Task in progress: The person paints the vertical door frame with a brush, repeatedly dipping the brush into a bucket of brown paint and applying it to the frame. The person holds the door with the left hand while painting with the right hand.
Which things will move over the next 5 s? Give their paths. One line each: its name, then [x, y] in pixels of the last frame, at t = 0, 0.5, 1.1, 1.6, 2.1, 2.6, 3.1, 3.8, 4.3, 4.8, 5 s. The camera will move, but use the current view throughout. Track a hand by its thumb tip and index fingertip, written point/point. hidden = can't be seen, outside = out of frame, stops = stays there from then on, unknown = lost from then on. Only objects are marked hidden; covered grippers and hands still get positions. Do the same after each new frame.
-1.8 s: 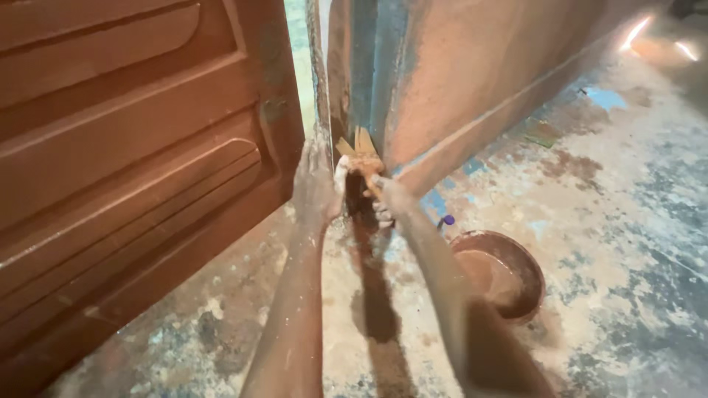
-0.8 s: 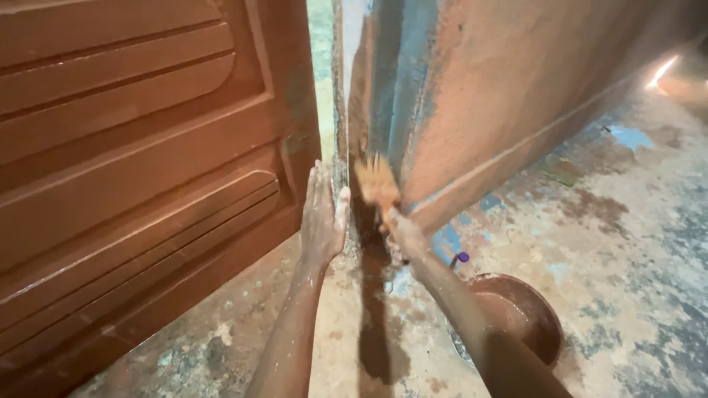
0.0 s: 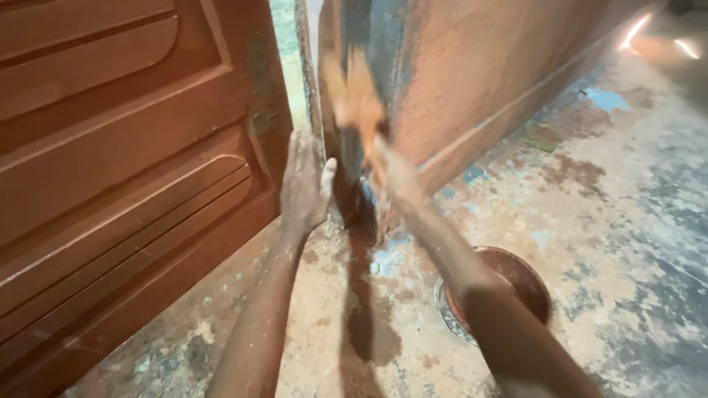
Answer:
wide paintbrush with wooden handle: [360, 108] [353, 123] [363, 194] [357, 102] [362, 186] [362, 95] [360, 79] [354, 167] [491, 212] [505, 324] [490, 322]
left hand: [332, 160]/[308, 127] [335, 176]/[312, 140] [337, 178]/[316, 136] [335, 191]/[317, 139] [332, 192]/[312, 139] [329, 189]/[304, 140] [322, 200]/[305, 151] [328, 232]/[316, 191] [388, 274]/[396, 233] [487, 343]/[480, 291] [474, 345]/[467, 281]
right hand: [375, 131]/[361, 153] [370, 144]/[358, 170] [363, 207]/[356, 228] [370, 134]/[354, 159] [367, 193]/[359, 205] [379, 130]/[362, 151] [381, 117]/[362, 139] [363, 181]/[366, 200] [520, 260]/[511, 271] [529, 347]/[541, 349] [511, 328]/[521, 331]

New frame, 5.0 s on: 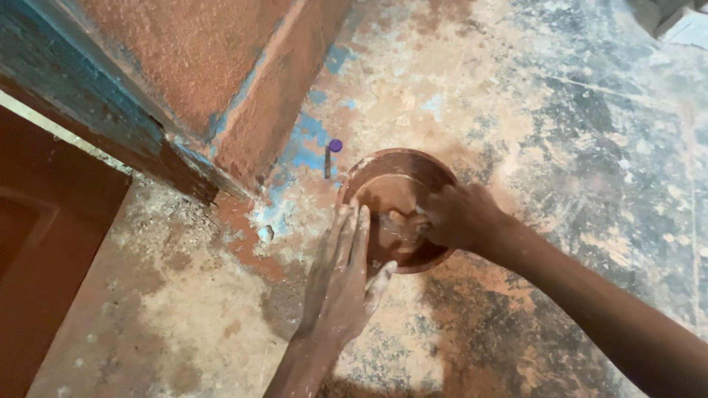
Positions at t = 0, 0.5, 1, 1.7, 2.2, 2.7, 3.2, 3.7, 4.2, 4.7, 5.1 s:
wide paintbrush with wooden handle: [403, 226] [408, 205] [408, 196] [413, 167] [411, 161] [410, 140] [410, 155] [404, 154] [395, 154] [431, 133] [472, 175]
bucket of brown paint: [398, 210] [398, 210] [395, 197] [406, 151] stops
left hand: [391, 267]/[357, 204] [382, 273]/[366, 242] [382, 258]/[366, 231] [418, 213]/[361, 163] [405, 221]/[369, 155] [407, 216]/[368, 152] [405, 215]/[366, 149] [397, 208]/[364, 148] [396, 214]/[368, 151] [396, 209]/[369, 150] [313, 225]/[319, 169]
right hand: [424, 222]/[434, 219] [423, 214]/[441, 211] [422, 203]/[437, 198] [425, 176]/[442, 176] [414, 163]/[429, 154] [411, 128]/[432, 128] [416, 152]/[432, 147] [417, 154]/[419, 156] [398, 147]/[423, 152] [469, 133]/[499, 153] [530, 196]/[543, 219]

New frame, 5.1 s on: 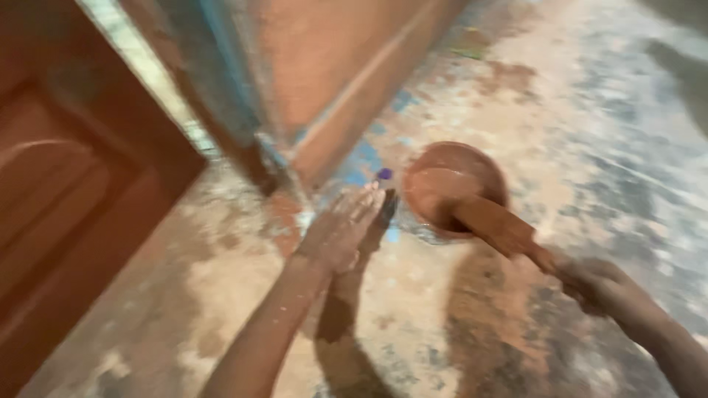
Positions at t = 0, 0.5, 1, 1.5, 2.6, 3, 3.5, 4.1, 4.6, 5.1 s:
wide paintbrush with wooden handle: [509, 233] [484, 179] [232, 109] outside [250, 101] [256, 123] [216, 4] [236, 107] [239, 169] [221, 75]
left hand: [354, 243]/[372, 195] [219, 162]/[118, 87] [194, 156]/[71, 60] [223, 175]/[144, 98] [228, 178]/[146, 103] [234, 183]/[157, 107] [230, 199]/[163, 133] [235, 213]/[179, 143] [225, 228]/[165, 163] [232, 211]/[155, 154]
right hand: [563, 266]/[573, 291] [537, 218]/[526, 239] [280, 129]/[268, 153] outside/[209, 29] [291, 143]/[287, 159] [273, 142]/[275, 161] [282, 82]/[258, 100] [265, 141]/[262, 147] [278, 205]/[282, 219] [258, 120]/[261, 138]

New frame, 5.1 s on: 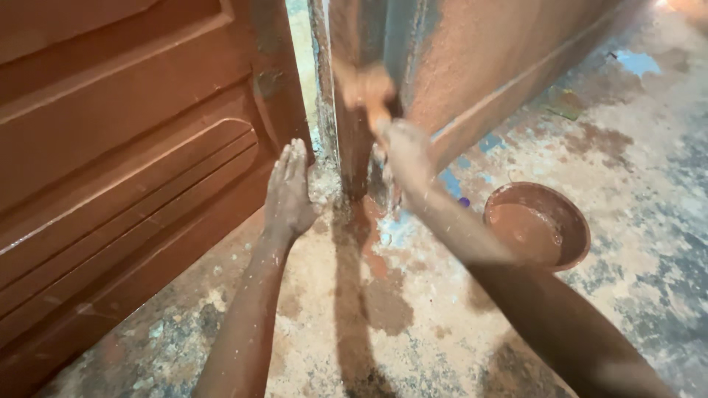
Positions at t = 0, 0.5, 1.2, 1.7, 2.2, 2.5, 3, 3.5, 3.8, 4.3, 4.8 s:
wide paintbrush with wooden handle: [368, 91] [365, 165] [361, 139] [368, 169] [368, 95] [363, 177] [394, 73] [371, 144] [426, 64] [372, 181] [371, 171]
left hand: [337, 198]/[296, 141] [331, 197]/[302, 137] [334, 200]/[302, 148] [336, 204]/[314, 150] [336, 202]/[306, 149] [338, 201]/[311, 145] [342, 188]/[315, 139] [340, 189]/[311, 138] [335, 192]/[305, 139] [339, 194]/[310, 140] [342, 183]/[313, 131]
right hand: [384, 128]/[382, 143] [374, 188]/[369, 202] [370, 182]/[364, 196] [369, 181]/[367, 196] [380, 149]/[371, 157] [365, 198]/[362, 213] [402, 63]/[380, 70] [384, 162]/[373, 168] [433, 32]/[414, 51] [390, 202]/[381, 208] [412, 66]/[410, 86]

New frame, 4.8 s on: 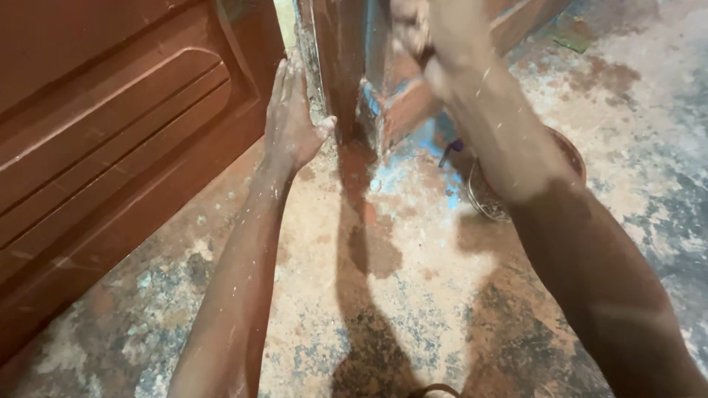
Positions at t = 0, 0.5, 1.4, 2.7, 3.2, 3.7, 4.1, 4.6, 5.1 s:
wide paintbrush with wooden handle: [365, 107] [363, 95] [373, 2] [377, 5] [357, 38] [366, 66] outside [369, 73] [360, 160]
left hand: [333, 121]/[297, 58] [339, 112]/[305, 45] [346, 108]/[307, 41] [332, 127]/[298, 67] [344, 122]/[307, 61] [341, 134]/[306, 68] [342, 132]/[304, 64] [341, 139]/[316, 68] [340, 187]/[325, 132]
right hand: outside [376, 113]/[371, 137] [388, 25]/[389, 54] [374, 47]/[389, 27] [363, 69]/[374, 72] [372, 102]/[380, 98] [360, 25]/[377, 59] [368, 113]/[379, 103] [353, 179]/[355, 172]

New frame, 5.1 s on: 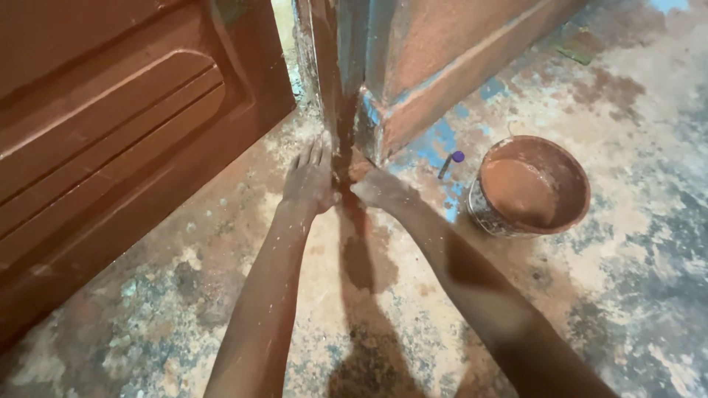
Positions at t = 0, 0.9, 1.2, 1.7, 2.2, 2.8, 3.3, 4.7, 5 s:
wide paintbrush with wooden handle: [358, 168] [350, 84] [346, 41] outside [343, 83] outside outside [337, 5] outside
left hand: [338, 197]/[323, 139] [345, 127]/[313, 71] [327, 116]/[291, 53] [335, 118]/[306, 50] [318, 124]/[286, 61] [319, 118]/[292, 55] [323, 120]/[290, 56] [320, 108]/[293, 55] [311, 111]/[271, 54]
right hand: [351, 188]/[353, 180] [369, 2]/[394, 53] [340, 93]/[354, 105] outside/[350, 27] [332, 112]/[346, 134] outside outside/[328, 14] [337, 44]/[328, 70] [350, 29]/[338, 56]

